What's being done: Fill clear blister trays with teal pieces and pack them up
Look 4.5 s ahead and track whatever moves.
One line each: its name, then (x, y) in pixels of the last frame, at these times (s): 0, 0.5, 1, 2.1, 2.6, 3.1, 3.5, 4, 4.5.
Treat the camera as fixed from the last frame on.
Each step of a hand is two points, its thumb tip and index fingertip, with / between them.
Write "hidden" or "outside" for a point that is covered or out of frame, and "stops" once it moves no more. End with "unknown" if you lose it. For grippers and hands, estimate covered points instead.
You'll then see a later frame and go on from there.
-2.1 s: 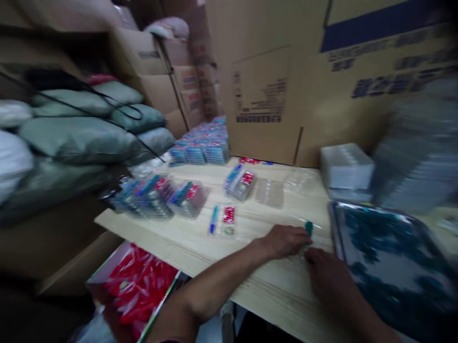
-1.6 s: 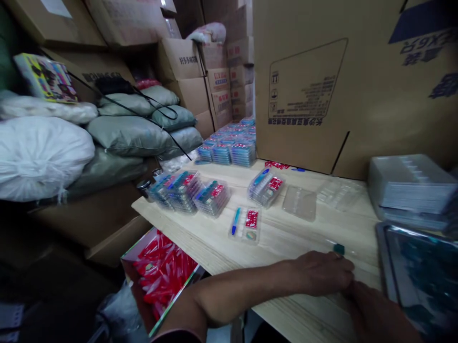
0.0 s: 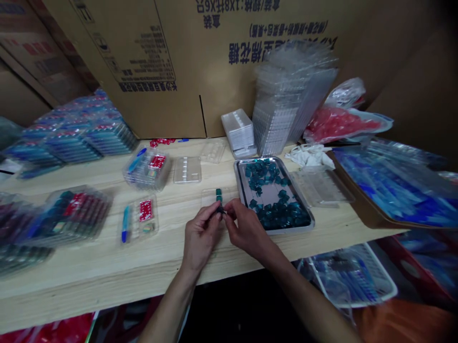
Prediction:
teal piece: (221, 211) (220, 213) (220, 213) (200, 210) (208, 215) (216, 220) stops
teal piece: hidden hidden hidden hidden hidden hidden (226, 211) (220, 217) (206, 220)
left hand: (222, 215)/(222, 201) (222, 217)/(225, 204) (221, 218)/(225, 207) (201, 212)/(199, 206) (221, 215)/(224, 219) (212, 220)/(212, 209) (227, 208)/(223, 201) (221, 215)/(222, 212) (206, 219)/(207, 217)
right hand: (226, 216)/(224, 214) (227, 218)/(224, 220) (226, 218)/(222, 218) (238, 232)/(227, 227) (231, 241)/(225, 239) (256, 200)/(255, 199) (229, 217)/(222, 207) (227, 219)/(224, 219) (233, 243)/(223, 243)

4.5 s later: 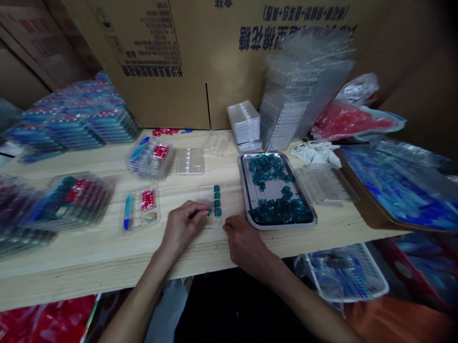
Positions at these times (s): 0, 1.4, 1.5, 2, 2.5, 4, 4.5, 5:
clear blister tray: (215, 205) (201, 217) (196, 218) (149, 214) (139, 224) (46, 190) stops
blister pack with blue pen and red pieces: (142, 208) (142, 208) (142, 208) (142, 208) (155, 224) (48, 195) stops
clear blister tray: (190, 161) (190, 161) (190, 161) (190, 161) (190, 161) (187, 164) (201, 194) (222, 195)
teal piece: (209, 212) (215, 224) (215, 224) hidden hidden hidden hidden hidden
left hand: (209, 211)/(210, 209) (163, 229)/(162, 210) (198, 241)/(201, 212) (162, 216)/(155, 206) (145, 237)/(148, 223) (185, 175)/(194, 165) (186, 201)/(171, 186) (216, 217)/(211, 208)
right hand: (234, 236)/(224, 235) (234, 231)/(224, 238) (235, 233)/(222, 238) (191, 215)/(202, 197) (181, 216)/(176, 209) unknown

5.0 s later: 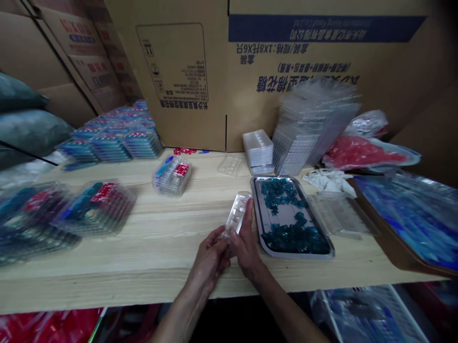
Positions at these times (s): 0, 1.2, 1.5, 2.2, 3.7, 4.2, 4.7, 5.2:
clear blister tray: (237, 215) (220, 234) (243, 220) (218, 235) (220, 236) (232, 229) (228, 235) (227, 234)
clear blister tray: hidden hidden (197, 232) (166, 228) stops
left hand: (233, 237)/(226, 227) (218, 227)/(219, 227) (178, 224)/(176, 229) (215, 229)/(216, 227) (217, 228)/(220, 234) (227, 223)/(229, 223) (228, 230)/(228, 229) (226, 227)/(226, 233)
right hand: (228, 233)/(247, 203) (215, 236)/(215, 210) (240, 219)/(245, 198) (216, 232)/(213, 208) (214, 234)/(211, 213) (234, 229)/(232, 206) (229, 231)/(223, 209) (221, 236)/(221, 210)

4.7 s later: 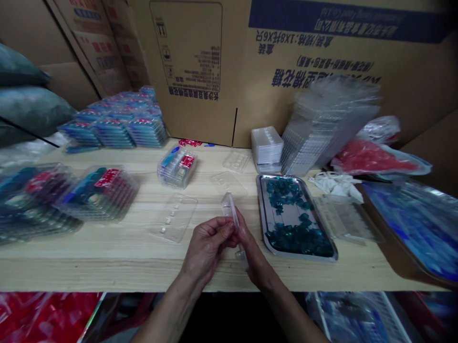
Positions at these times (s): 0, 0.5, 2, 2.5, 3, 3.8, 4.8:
clear blister tray: (235, 230) (232, 228) (232, 225) hidden hidden (257, 224) (257, 224)
left hand: (238, 225)/(236, 224) (235, 222)/(234, 228) (230, 224)/(227, 229) (154, 220)/(139, 220) (240, 247)/(242, 221) (284, 220)/(288, 219) (238, 215)/(245, 214)
right hand: (237, 227)/(231, 203) (228, 230)/(227, 205) (237, 228)/(234, 200) (274, 207)/(242, 199) (242, 235)/(232, 232) (307, 209)/(305, 206) (256, 225)/(248, 217)

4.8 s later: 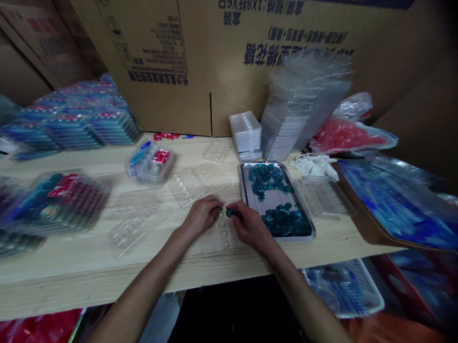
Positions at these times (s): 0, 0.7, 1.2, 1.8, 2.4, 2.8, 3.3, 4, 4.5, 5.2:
teal piece: (229, 212) (219, 206) stops
teal piece: hidden hidden hidden hidden hidden (241, 210) (229, 219) hidden hidden hidden
teal piece: hidden hidden hidden hidden hidden hidden hidden hidden (241, 212) (226, 223)
left hand: (218, 210)/(226, 208) (214, 212)/(213, 207) (216, 211)/(221, 206) (216, 207)/(221, 206) (251, 217)/(256, 214) (243, 210)/(241, 204) (231, 219)/(228, 212) (216, 219)/(222, 216) (227, 216)/(226, 207) (230, 223)/(228, 215)
right hand: (236, 218)/(227, 211) (266, 217)/(258, 211) (268, 219)/(262, 213) (271, 216)/(261, 210) (272, 215)/(265, 212) (255, 215)/(247, 210) (242, 220)/(231, 221) (264, 212)/(259, 209) (244, 212)/(239, 206) (230, 225)/(227, 223)

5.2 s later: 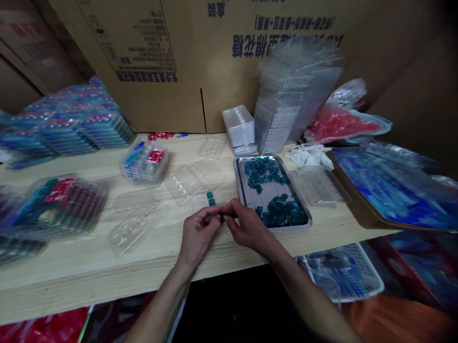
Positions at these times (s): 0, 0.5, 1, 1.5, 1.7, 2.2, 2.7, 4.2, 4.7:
clear blister tray: (210, 210) (210, 210) (210, 210) (210, 210) (210, 210) (210, 210) (208, 211) (115, 159) (135, 159)
teal piece: hidden hidden hidden (258, 202) (240, 204) (217, 212) hidden hidden hidden
left hand: (226, 216)/(224, 209) (215, 219)/(214, 214) (217, 219)/(224, 218) (224, 214)/(225, 211) (235, 204)/(236, 200) (217, 210)/(215, 204) (219, 228)/(225, 230) (119, 165)/(116, 158) (133, 159)/(132, 162)
right hand: (226, 218)/(223, 216) (226, 217)/(220, 212) (271, 201)/(261, 199) (261, 206)/(256, 200) (246, 208)/(240, 201) (235, 215)/(226, 210) (237, 236)/(226, 224) (157, 163)/(169, 149) (152, 160)/(154, 160)

